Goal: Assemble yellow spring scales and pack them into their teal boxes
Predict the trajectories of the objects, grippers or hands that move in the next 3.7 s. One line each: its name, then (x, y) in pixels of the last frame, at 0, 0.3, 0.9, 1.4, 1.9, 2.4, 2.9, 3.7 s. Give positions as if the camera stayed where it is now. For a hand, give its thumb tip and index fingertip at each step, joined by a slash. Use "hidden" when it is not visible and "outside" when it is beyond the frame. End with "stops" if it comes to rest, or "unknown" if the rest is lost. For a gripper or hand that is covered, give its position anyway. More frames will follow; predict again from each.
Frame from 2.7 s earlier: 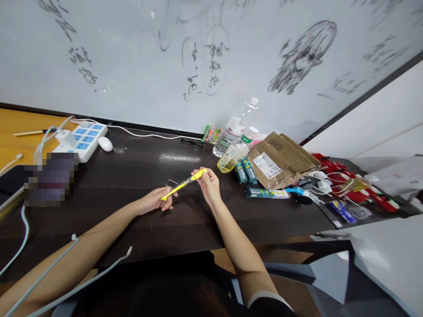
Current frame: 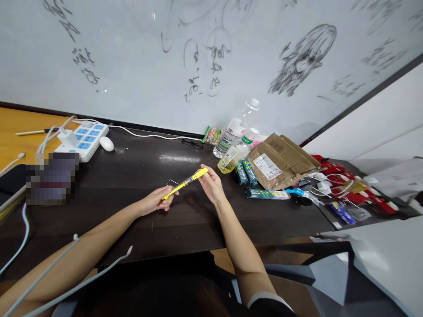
yellow spring scale: (185, 183) (179, 188) (164, 200) (164, 201) (164, 201) stops
left hand: (172, 189)/(178, 195) (174, 192)/(178, 196) (175, 193)/(180, 181) (177, 195)/(182, 183) (177, 195)/(180, 183) (177, 196)/(181, 188) stops
right hand: (205, 173)/(203, 167) (199, 177)/(196, 172) (182, 186)/(179, 182) (185, 185)/(184, 184) (185, 187)/(183, 183) (185, 187)/(183, 184) (185, 188)/(184, 187) (184, 188)/(185, 192)

